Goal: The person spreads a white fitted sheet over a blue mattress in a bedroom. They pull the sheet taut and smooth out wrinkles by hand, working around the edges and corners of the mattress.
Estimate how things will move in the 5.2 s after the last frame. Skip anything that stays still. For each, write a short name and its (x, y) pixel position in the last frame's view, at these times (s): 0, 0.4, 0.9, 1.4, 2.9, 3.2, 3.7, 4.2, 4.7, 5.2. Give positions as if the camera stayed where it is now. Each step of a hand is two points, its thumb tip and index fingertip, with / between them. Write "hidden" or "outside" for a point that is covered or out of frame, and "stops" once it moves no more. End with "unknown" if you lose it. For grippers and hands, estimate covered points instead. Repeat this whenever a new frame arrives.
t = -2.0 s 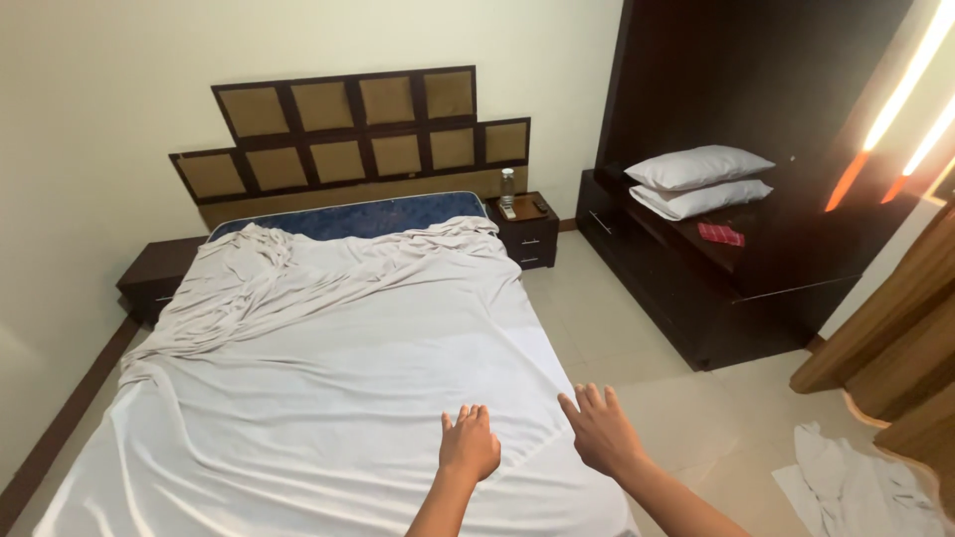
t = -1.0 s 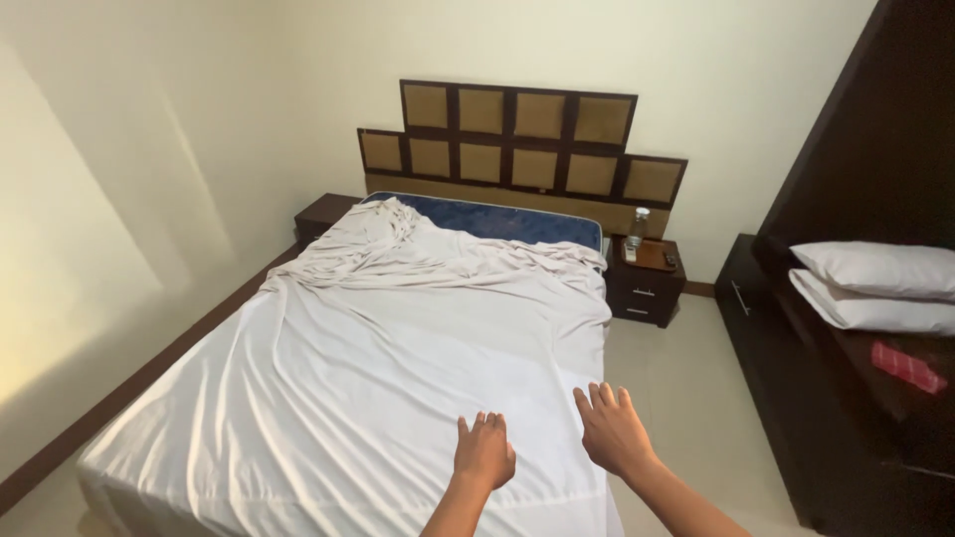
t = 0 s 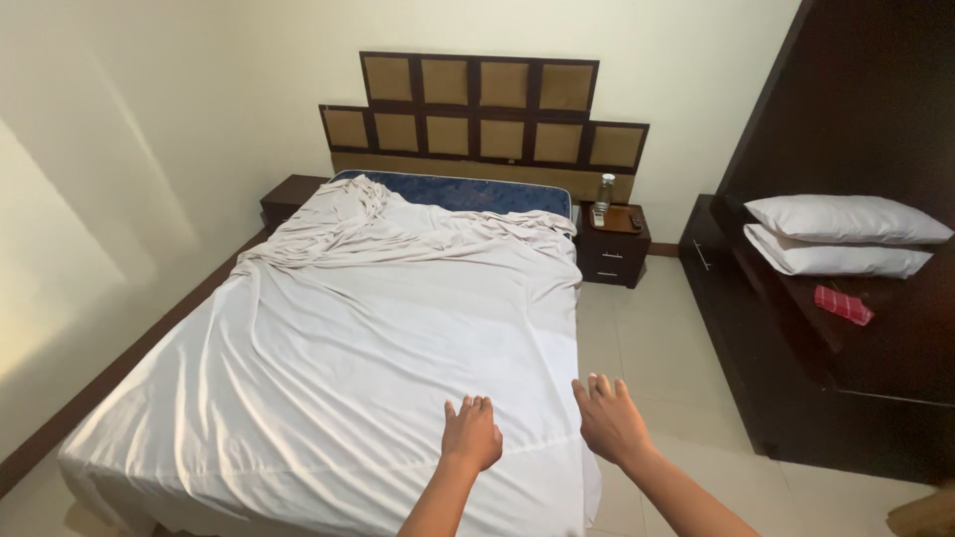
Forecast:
white bed sheet: (388, 331) (388, 331) (388, 331) (388, 331) (388, 331) (388, 331) (489, 420) (488, 434) (487, 448) (504, 468)
left hand: (492, 427)/(483, 400) (550, 418)/(537, 391) (585, 428)/(568, 398) (557, 437)/(536, 402) (553, 476)/(525, 460) (549, 475)/(528, 455) (538, 468)/(520, 451) (542, 481)/(522, 464) (540, 492)/(533, 482) outside/(519, 536)
right hand: (591, 412)/(581, 380) (645, 407)/(627, 372) (662, 405)/(641, 372) (635, 408)/(613, 377) (570, 458)/(554, 436) (558, 483)/(541, 456) (551, 477)/(532, 453) (553, 490)/(533, 462) (545, 490)/(536, 485) outside

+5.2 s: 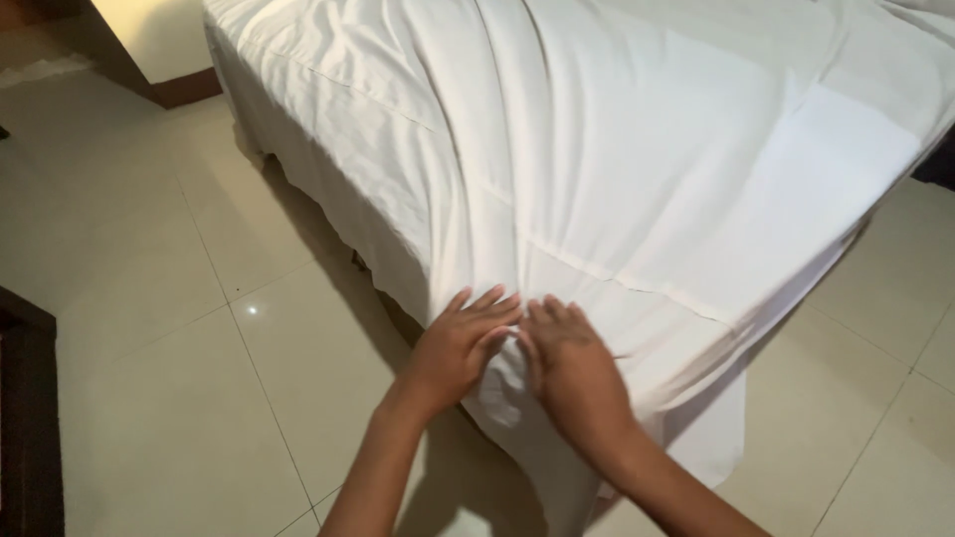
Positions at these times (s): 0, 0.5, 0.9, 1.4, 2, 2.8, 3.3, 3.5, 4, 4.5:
white bed sheet: (567, 149) (569, 153) (575, 149) (583, 149) (559, 170) (568, 179) (560, 190) (564, 188) (575, 193) (577, 197)
left hand: (507, 330)/(520, 309) (535, 284)/(528, 283) (591, 291)/(582, 255) (573, 337)/(581, 310) (487, 364)/(498, 330) (593, 410)/(603, 381) (488, 407)/(507, 395) (529, 411)/(537, 374) (571, 331)/(555, 285) (618, 361)/(602, 326)
right hand: (523, 335)/(526, 315) (613, 295)/(609, 239) (618, 303)/(617, 248) (604, 337)/(591, 312) (555, 376)/(530, 339) (631, 373)/(615, 343) (540, 412)/(532, 374) (572, 382)/(555, 347) (581, 324)/(573, 266) (621, 364)/(611, 311)

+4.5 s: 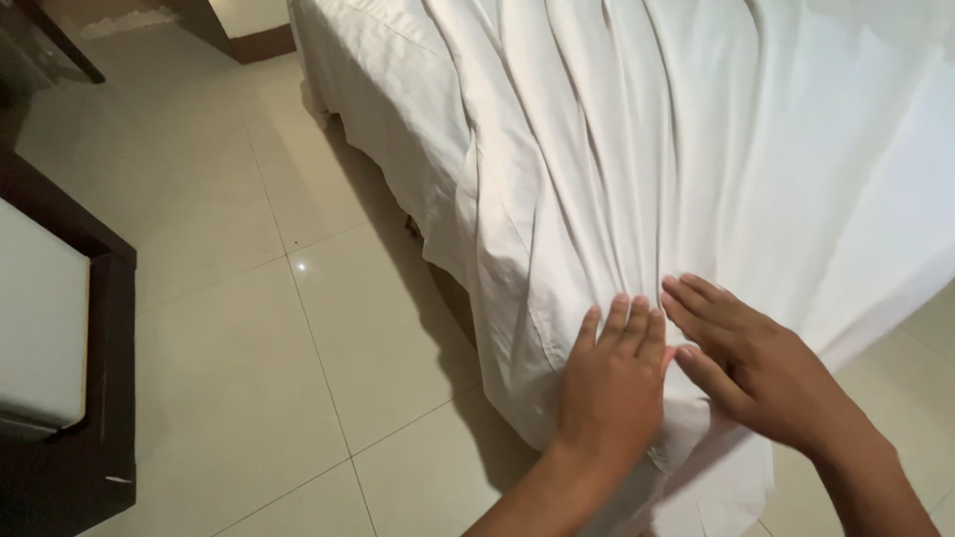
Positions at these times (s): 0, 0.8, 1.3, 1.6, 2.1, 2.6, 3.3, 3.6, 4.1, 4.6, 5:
white bed sheet: (642, 164) (663, 62) (667, 30) (660, 19) (649, 11) (646, 33) (675, 43) (681, 45) (671, 33) (657, 30) (637, 49)
left hand: (670, 353)/(654, 312) (575, 273)/(552, 221) (589, 277)/(564, 227) (590, 280)/(562, 227) (474, 196)/(480, 173) (435, 173)/(404, 156) (384, 226)/(379, 212) (387, 220)/(371, 210) (475, 193)/(447, 167) (410, 159)/(379, 149) (403, 175)/(395, 181)
right hand: (674, 356)/(667, 296) (589, 288)/(580, 247) (626, 279)/(618, 250) (626, 283)/(616, 257) (518, 221)/(521, 201) (435, 250)/(449, 182) (450, 282)/(435, 249) (418, 293)/(418, 245) (489, 230)/(498, 184) (455, 205)/(502, 187) (434, 227)/(444, 186)

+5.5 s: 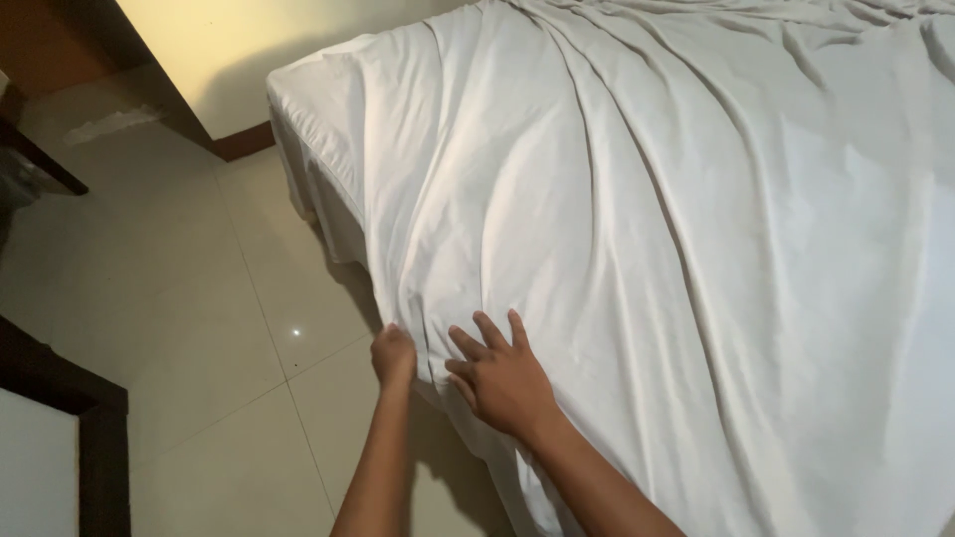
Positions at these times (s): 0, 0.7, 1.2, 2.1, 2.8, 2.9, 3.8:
white bed sheet: (649, 172) (675, 184) (686, 188) (665, 181) (780, 171) (788, 162) (813, 149)
left hand: (388, 324)/(396, 332) (522, 351)/(482, 318) (594, 418)/(542, 367) (686, 454)/(630, 386) (774, 450)/(688, 389) (747, 451)/(693, 387) (850, 401)/(758, 354)
right hand: (453, 378)/(451, 367) (565, 428)/(560, 370) (644, 494)/(625, 428) (744, 497)/(729, 450) (776, 438)/(819, 371) (800, 424)/(808, 362) (932, 360)/(926, 309)

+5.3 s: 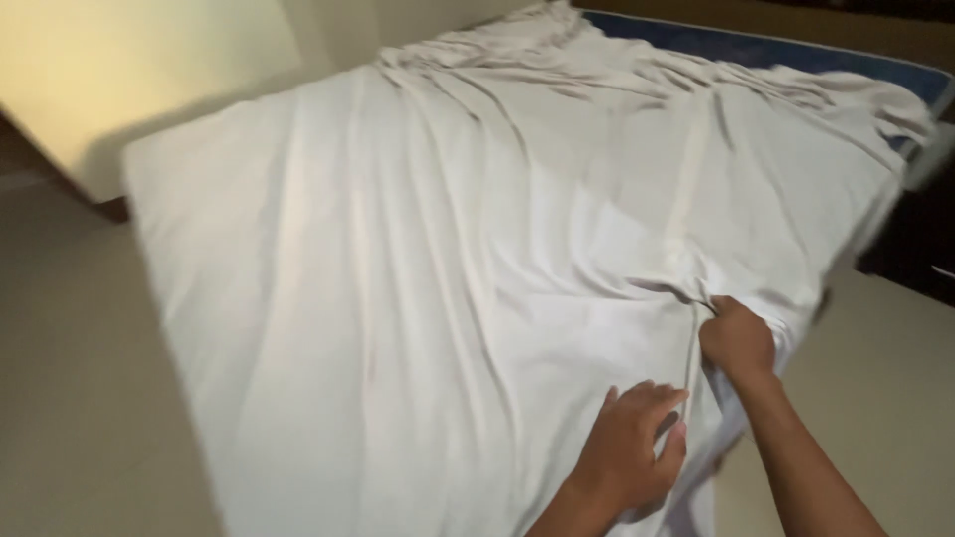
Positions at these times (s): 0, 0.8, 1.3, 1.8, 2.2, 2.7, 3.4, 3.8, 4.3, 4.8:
white bed sheet: (507, 239) (357, 243) (273, 281) (287, 159) (457, 149) stops
left hand: (680, 438)/(676, 388) (313, 462)/(288, 413) (336, 465)/(320, 420) (276, 443)/(296, 404) outside/(82, 320) unknown
right hand: (711, 326)/(714, 299) (341, 426)/(357, 379) (350, 433)/(362, 388) (335, 370)/(337, 333) (157, 149)/(198, 92) unknown

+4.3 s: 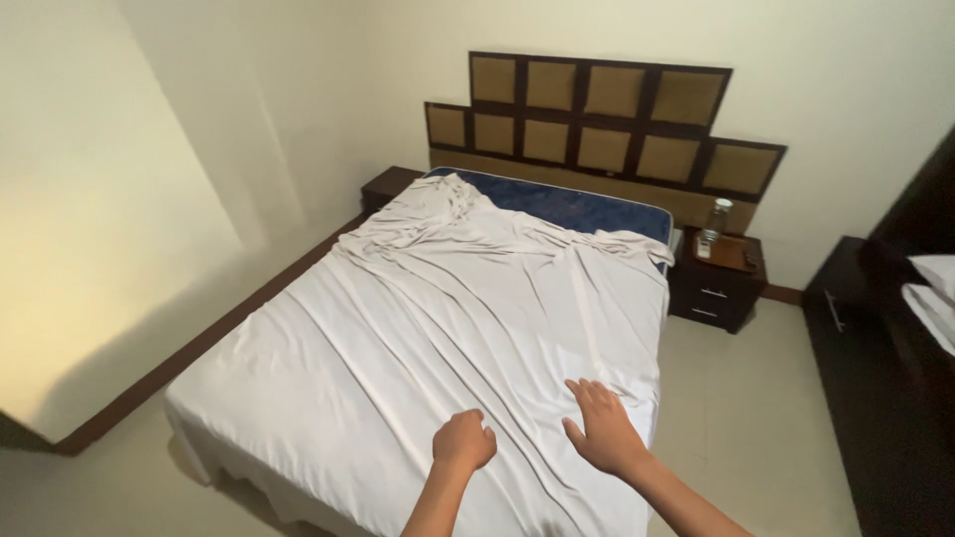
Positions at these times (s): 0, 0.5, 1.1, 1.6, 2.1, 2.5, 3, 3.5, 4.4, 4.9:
left hand: (487, 433)/(478, 423) (458, 407)/(459, 391) (536, 384)/(532, 366) (597, 381)/(590, 363) (610, 358)/(601, 337) (623, 342)/(615, 320) (667, 341)/(649, 321) (668, 342)/(652, 321) (686, 307)/(665, 290) (706, 304)/(683, 291)
right hand: (567, 421)/(572, 381) (522, 424)/(532, 387) (587, 398)/(597, 365) (654, 385)/(662, 354) (681, 379)/(692, 349) (692, 351)/(702, 322) (734, 330)/(736, 298) (735, 343)/(738, 310) (732, 305)/(725, 277) (757, 297)/(744, 271)

